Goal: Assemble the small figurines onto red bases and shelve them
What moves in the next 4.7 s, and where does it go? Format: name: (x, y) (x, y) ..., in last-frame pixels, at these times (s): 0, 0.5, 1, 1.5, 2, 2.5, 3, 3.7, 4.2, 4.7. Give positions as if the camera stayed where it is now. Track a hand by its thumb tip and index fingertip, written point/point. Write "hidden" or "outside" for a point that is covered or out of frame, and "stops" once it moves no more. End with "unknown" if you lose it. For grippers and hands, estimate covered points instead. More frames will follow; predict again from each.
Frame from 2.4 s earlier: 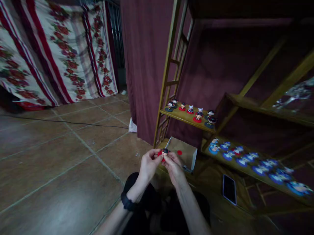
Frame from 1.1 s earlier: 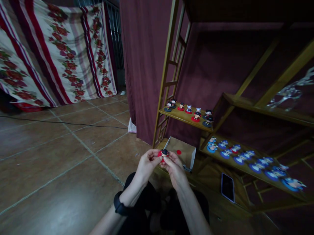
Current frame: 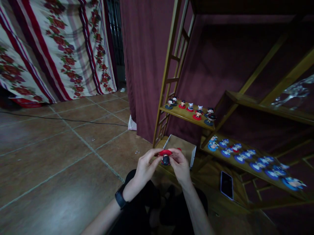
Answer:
black-haired figurine in red outfit: (166, 159) (164, 158) (165, 157) (174, 164) (177, 166) (173, 163) (171, 165) (171, 169) (171, 158) (170, 156)
round red base: (165, 153) (163, 154) (161, 159) (165, 162) (169, 164) (173, 167) (173, 161) (173, 162) (167, 158) (170, 161)
left hand: (161, 159)/(164, 152) (162, 161)/(163, 152) (166, 162)/(167, 159) (167, 167)/(171, 158) (171, 168)/(175, 160) (172, 166)/(173, 162) (172, 166)/(172, 163) (174, 165)/(174, 165) (169, 159)/(169, 159) (169, 158)/(170, 161)
right hand: (168, 158)/(169, 151) (166, 160)/(166, 152) (167, 161)/(165, 158) (171, 168)/(172, 161) (174, 169)/(176, 160) (177, 166)/(177, 160) (177, 164)/(176, 158) (175, 165)/(172, 161) (173, 162)/(171, 156) (174, 158)/(171, 155)

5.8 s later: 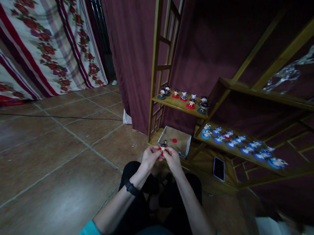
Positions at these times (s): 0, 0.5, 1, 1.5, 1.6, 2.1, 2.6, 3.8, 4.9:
black-haired figurine in red outfit: (163, 148) (164, 149) (165, 150) (170, 152) (172, 152) (172, 154) (167, 175) (173, 175) (169, 167)
round red base: (160, 149) (159, 150) (161, 151) hidden hidden hidden (164, 175) (170, 177) (168, 173)
left hand: (164, 150)/(160, 149) (163, 153)/(161, 150) (163, 153)/(161, 151) (164, 155)/(165, 153) (165, 156)/(167, 151) (165, 158)/(168, 153) (169, 177)/(168, 179) (174, 179)/(172, 175) (169, 170)/(169, 169)
right hand: (163, 151)/(161, 148) (164, 152)/(163, 150) (165, 153)/(165, 152) (168, 155)/(168, 151) (169, 155)/(169, 151) (169, 157)/(170, 152) (168, 179)/(167, 175) (176, 181)/(175, 177) (171, 171)/(171, 168)

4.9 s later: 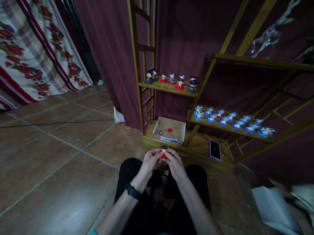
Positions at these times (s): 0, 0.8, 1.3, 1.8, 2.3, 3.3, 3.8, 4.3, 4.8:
black-haired figurine in red outfit: (164, 150) (164, 148) (168, 151) (174, 154) (176, 156) (169, 152) (168, 151) (168, 152) (170, 153)
round red base: (163, 156) (160, 149) (165, 149) (169, 150) (173, 151) (169, 157) (169, 156) (166, 153) (165, 153)
left hand: (165, 152)/(165, 153) (164, 150)/(162, 149) (165, 155)/(165, 150) (168, 158)/(171, 150) (169, 158)/(172, 152) (171, 154)/(170, 152) (168, 154)/(168, 152) stops
right hand: (167, 153)/(166, 151) (166, 151)/(166, 149) (168, 154)/(169, 150) (173, 158)/(175, 151) (175, 157)/(177, 152) (172, 155)/(172, 151) (172, 155)/(172, 150) (170, 156)/(171, 154) (169, 155)/(172, 154)

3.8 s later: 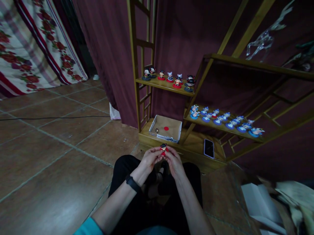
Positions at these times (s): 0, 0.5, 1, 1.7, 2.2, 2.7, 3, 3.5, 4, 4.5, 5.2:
black-haired figurine in red outfit: (163, 148) (163, 150) (165, 150) (162, 148) (162, 148) (161, 148) (159, 152) (158, 151) (156, 148) (158, 154) (158, 157)
round red base: (164, 153) (161, 150) (161, 150) (162, 154) (162, 154) (160, 152) (160, 146) (161, 146) (157, 147) (159, 148) (157, 152)
left hand: (163, 151)/(163, 149) (163, 152)/(162, 148) (164, 153)/(163, 148) (162, 150)/(162, 149) (163, 150)/(159, 150) (159, 149)/(158, 148) (157, 149)/(157, 146) (156, 148)/(157, 145) (157, 151)/(156, 150) (155, 151)/(157, 149) (157, 154)/(156, 153)
right hand: (167, 152)/(168, 148) (165, 153)/(166, 151) (164, 152)/(167, 151) (164, 151)/(165, 150) (165, 151)/(165, 149) (163, 150)/(164, 147) (162, 151)/(164, 144) (162, 151)/(162, 143) (162, 150)/(161, 144) (163, 152)/(161, 145) (161, 153)/(159, 147)

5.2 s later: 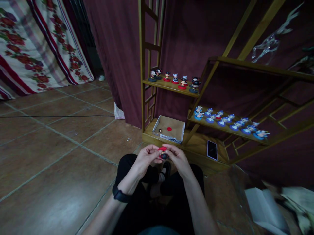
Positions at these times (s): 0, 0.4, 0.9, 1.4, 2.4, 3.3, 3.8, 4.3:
black-haired figurine in red outfit: (164, 155) (163, 151) (162, 150) (166, 146) (167, 130) (165, 96) (160, 99) (159, 97)
round red base: (163, 149) (163, 155) (162, 155) (163, 144) (165, 135) (161, 100) hidden hidden
left hand: (162, 151)/(161, 151) (161, 151)/(162, 149) (161, 151)/(162, 150) (165, 146)/(162, 145) (167, 131)/(164, 129) (162, 104)/(162, 96) (154, 105)/(158, 97) (152, 103)/(157, 94)
right hand: (167, 151)/(164, 146) (167, 151)/(165, 148) (167, 153)/(166, 149) (164, 149)/(165, 141) (167, 132)/(167, 128) (163, 100)/(164, 94) (157, 103)/(159, 98) (156, 100)/(157, 96)

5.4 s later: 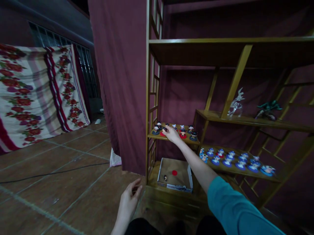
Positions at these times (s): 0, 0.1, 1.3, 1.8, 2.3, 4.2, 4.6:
round red base: (175, 173) (175, 173) (175, 173) (175, 173) (175, 173) (176, 170) (171, 183)
right hand: (163, 132)/(163, 130) (163, 132)/(164, 129) (164, 131)/(164, 128) (164, 133)/(164, 129) (166, 132)/(166, 127) (175, 170)/(175, 168) (174, 180)/(172, 178)

